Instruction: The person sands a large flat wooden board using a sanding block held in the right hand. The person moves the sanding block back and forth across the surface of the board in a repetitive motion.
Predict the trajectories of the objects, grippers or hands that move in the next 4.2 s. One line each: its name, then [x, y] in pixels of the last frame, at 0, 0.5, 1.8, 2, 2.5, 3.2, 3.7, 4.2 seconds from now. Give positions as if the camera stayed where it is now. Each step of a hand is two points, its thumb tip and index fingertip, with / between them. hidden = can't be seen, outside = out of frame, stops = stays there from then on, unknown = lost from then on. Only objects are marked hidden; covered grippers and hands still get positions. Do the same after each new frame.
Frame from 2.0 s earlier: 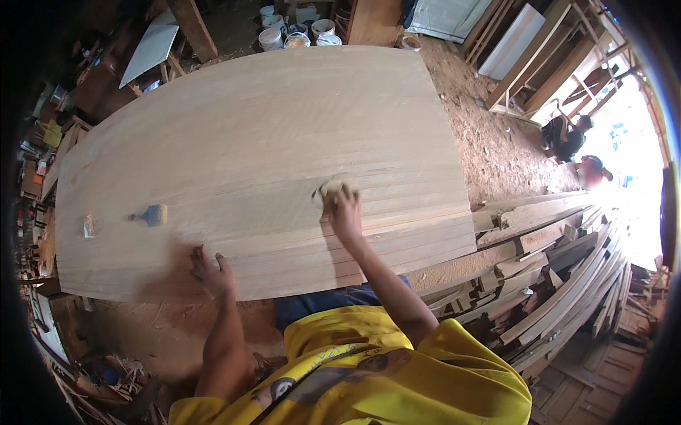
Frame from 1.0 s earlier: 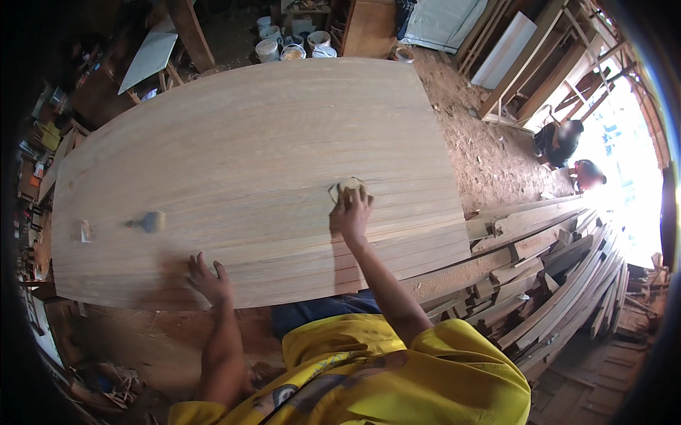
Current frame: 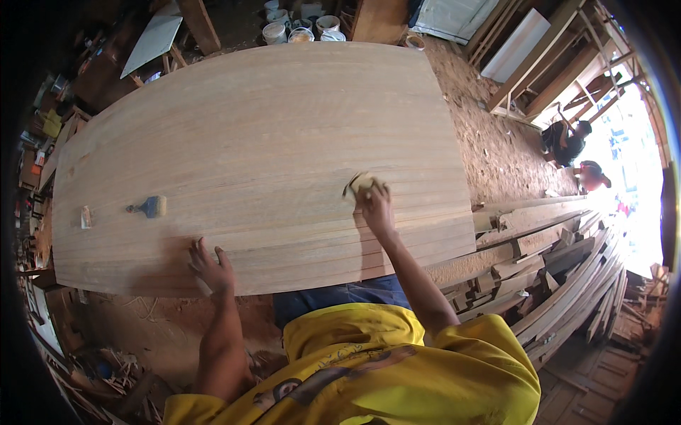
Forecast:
sanding block with tan sandpaper: [363, 186] [352, 192] [350, 167] [328, 200] [330, 188] [340, 215] [326, 198] [344, 187]
right hand: [363, 198]/[361, 191] [347, 204]/[348, 197] [345, 173]/[350, 168] [327, 209]/[327, 201] [328, 195]/[327, 188] [338, 223]/[337, 215] [324, 206]/[324, 201] [338, 197]/[339, 190]

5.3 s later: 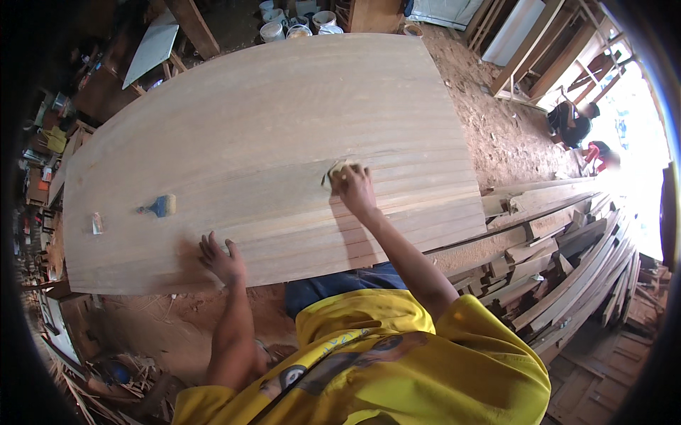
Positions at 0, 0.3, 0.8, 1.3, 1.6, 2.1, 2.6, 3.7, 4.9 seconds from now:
sanding block with tan sandpaper: [340, 173] [360, 183] [352, 201] [342, 202] [351, 165] [355, 165] [353, 172] [354, 196] [361, 181]
right hand: [338, 180]/[336, 175] [358, 193]/[355, 188] [351, 213]/[349, 206] [343, 208]/[340, 203] [347, 170]/[349, 165] [349, 171]/[353, 166] [350, 186]/[352, 176] [355, 208]/[352, 195] [368, 195]/[364, 185]

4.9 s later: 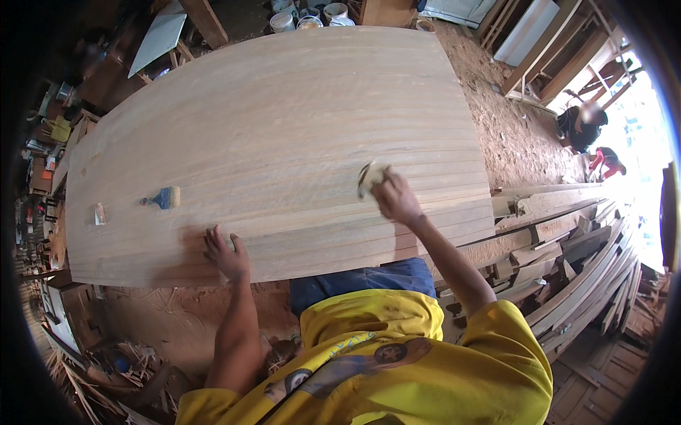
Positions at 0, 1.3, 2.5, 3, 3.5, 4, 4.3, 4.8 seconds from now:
right hand: [380, 192]/[377, 182] [363, 193]/[365, 176] [366, 201]/[367, 183] [363, 199]/[365, 184] [369, 198]/[370, 184] stops

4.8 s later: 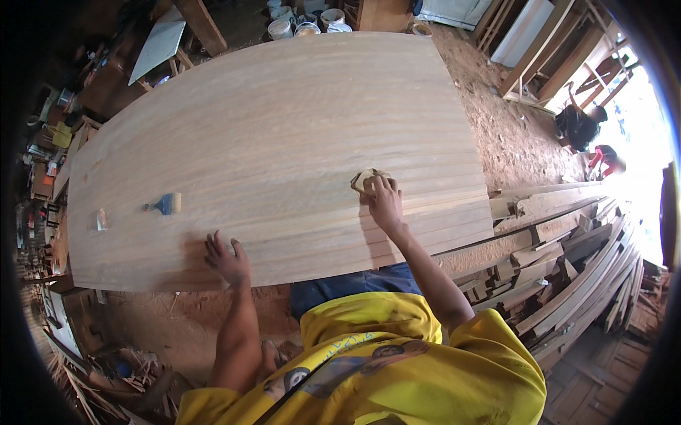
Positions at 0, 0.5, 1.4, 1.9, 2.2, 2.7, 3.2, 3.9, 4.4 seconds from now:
right hand: [368, 197]/[369, 182] [369, 197]/[366, 181] [371, 188]/[376, 172] [367, 189]/[376, 176] [371, 196]/[385, 187] [373, 192]/[389, 188] [373, 190]/[388, 191] [362, 175]/[379, 168] [356, 186]/[364, 177]

